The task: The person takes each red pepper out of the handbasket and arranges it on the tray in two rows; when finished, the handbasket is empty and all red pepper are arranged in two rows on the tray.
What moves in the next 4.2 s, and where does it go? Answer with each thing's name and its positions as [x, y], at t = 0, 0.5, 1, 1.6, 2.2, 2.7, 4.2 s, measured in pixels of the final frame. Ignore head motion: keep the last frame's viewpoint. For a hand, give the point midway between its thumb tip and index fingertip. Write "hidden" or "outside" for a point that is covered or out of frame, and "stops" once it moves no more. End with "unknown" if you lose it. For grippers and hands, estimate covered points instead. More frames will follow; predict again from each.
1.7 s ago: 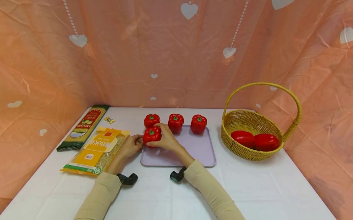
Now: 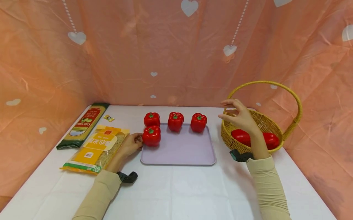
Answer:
red bell pepper: [242, 137] [242, 137] [242, 137] [243, 136] [243, 134] [241, 121] [186, 130]
right hand: [218, 110] [233, 117] [238, 126] [236, 132] [238, 131] [239, 117] [188, 128]

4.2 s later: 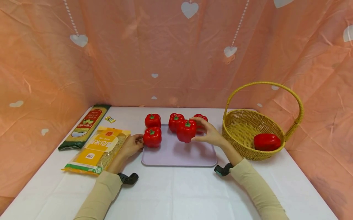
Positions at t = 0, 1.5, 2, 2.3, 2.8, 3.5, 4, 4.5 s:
red bell pepper: [186, 131] [177, 136] stops
right hand: [189, 129] [180, 135] [183, 132] [192, 126] [221, 118] [250, 118] [261, 123] [259, 128]

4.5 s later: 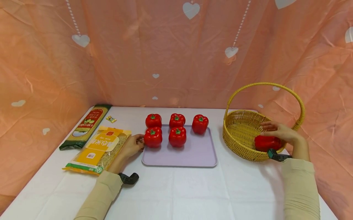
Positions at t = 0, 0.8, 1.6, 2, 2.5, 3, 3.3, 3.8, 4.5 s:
red bell pepper: [268, 143] [267, 143] [265, 141] [264, 127] [260, 112] [242, 111] [225, 119] [209, 131] hidden
right hand: [260, 129] [258, 137] [257, 134] [260, 121] [260, 104] [246, 109] [227, 117] [208, 130] unknown

